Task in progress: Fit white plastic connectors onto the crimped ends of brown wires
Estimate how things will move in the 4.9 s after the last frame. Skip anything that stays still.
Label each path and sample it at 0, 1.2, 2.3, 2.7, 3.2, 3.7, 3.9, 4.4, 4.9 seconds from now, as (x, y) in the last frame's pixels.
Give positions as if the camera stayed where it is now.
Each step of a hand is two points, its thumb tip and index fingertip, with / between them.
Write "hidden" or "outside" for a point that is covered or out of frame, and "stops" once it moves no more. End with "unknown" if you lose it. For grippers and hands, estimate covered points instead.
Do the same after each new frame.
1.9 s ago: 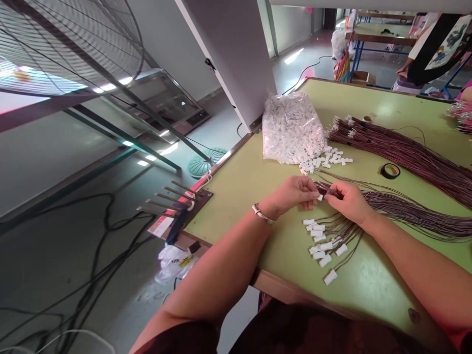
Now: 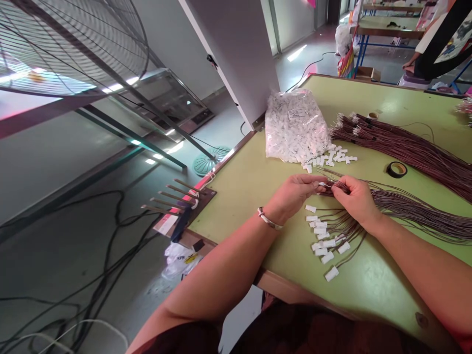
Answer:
white plastic connector: (322, 184) (322, 183) (323, 185) (324, 187) (327, 188) (328, 186) (327, 187) (329, 188) (319, 201)
left hand: (323, 185)/(328, 181) (326, 187)/(327, 178) (329, 186)/(326, 183) (332, 190)/(328, 188) (330, 190)/(330, 190) (332, 185)/(328, 190) (331, 183)/(326, 194) (333, 188)/(327, 190) (325, 209)/(324, 207)

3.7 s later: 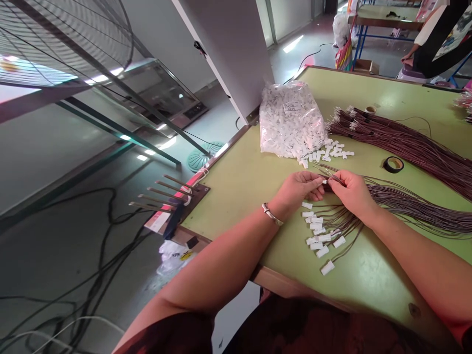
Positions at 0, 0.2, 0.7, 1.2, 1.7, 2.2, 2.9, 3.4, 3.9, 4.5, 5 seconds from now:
white plastic connector: (324, 182) (323, 182) (324, 183) (314, 197) (307, 206) stops
white plastic connector: hidden hidden hidden hidden hidden (312, 180) (317, 182) (322, 186) stops
left hand: (328, 180)/(324, 185) (327, 178)/(321, 190) (328, 183)/(323, 185) (320, 205)/(319, 202) (305, 178)/(314, 173) (316, 173)/(313, 177) (321, 178)/(319, 181) (327, 186)/(322, 185) (330, 188)/(322, 188) (332, 190)/(324, 189) (328, 190)/(324, 189)

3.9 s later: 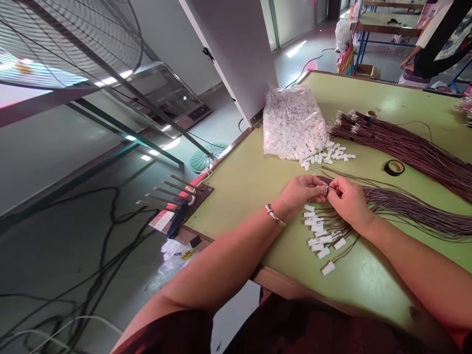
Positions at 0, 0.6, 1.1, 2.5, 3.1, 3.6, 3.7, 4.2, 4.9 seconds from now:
white plastic connector: (326, 188) (327, 188) (325, 189) (325, 187) (328, 189) (315, 223) (309, 210) stops
left hand: (332, 189)/(324, 189) (334, 191)/(326, 190) (330, 191)/(326, 190) (328, 188)/(326, 185) (332, 189)/(326, 189) (312, 223)/(315, 221) (311, 208)/(313, 208) (303, 168)/(307, 165) (320, 179)/(319, 175)

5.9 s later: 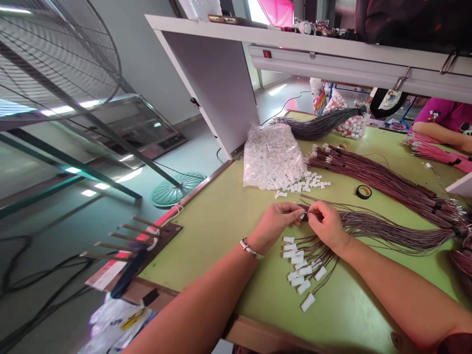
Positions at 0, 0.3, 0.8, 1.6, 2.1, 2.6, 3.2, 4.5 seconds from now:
left hand: (307, 212)/(304, 215) (309, 214)/(304, 215) (306, 210)/(305, 212) (298, 211)/(301, 206) (301, 206)/(300, 206) (298, 202)/(299, 208) (303, 209)/(303, 210) (308, 216)/(303, 216)

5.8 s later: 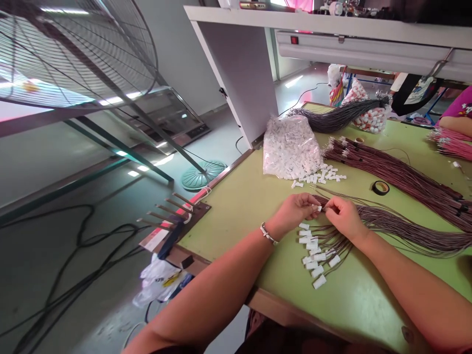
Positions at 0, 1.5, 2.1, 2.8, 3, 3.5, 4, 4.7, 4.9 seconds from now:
white plastic connector: hidden (308, 198) (311, 201) (318, 202) stops
left hand: (322, 210)/(320, 209) (312, 198)/(312, 195) (314, 196)/(313, 195) (321, 204)/(321, 202) (320, 201)/(321, 201) (318, 202)/(315, 200) (318, 204)/(314, 200) (323, 205)/(319, 197) (323, 206)/(323, 199)
right hand: (330, 209)/(329, 213) (326, 200)/(327, 201) (327, 202)/(326, 200) (329, 204)/(330, 206) stops

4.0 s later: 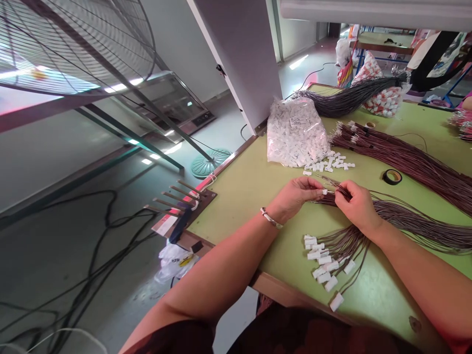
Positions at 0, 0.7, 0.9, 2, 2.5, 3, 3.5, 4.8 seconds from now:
white plastic connector: (324, 192) (326, 191) (325, 191) (335, 237) (320, 216) stops
white plastic connector: hidden hidden hidden hidden hidden (318, 186) (319, 187) (328, 196)
left hand: (325, 193)/(320, 189) (330, 195)/(325, 186) (330, 195)/(330, 189) (332, 236)/(336, 233) (306, 178)/(311, 177) (319, 183)/(314, 183) (318, 183)/(313, 184) (332, 196)/(326, 194)
right hand: (337, 194)/(337, 196) (337, 194)/(337, 196) (338, 193)/(336, 194) (336, 188)/(335, 187) (332, 191)/(331, 194) (335, 191)/(340, 200) (334, 192)/(338, 200) (334, 199)/(335, 201)

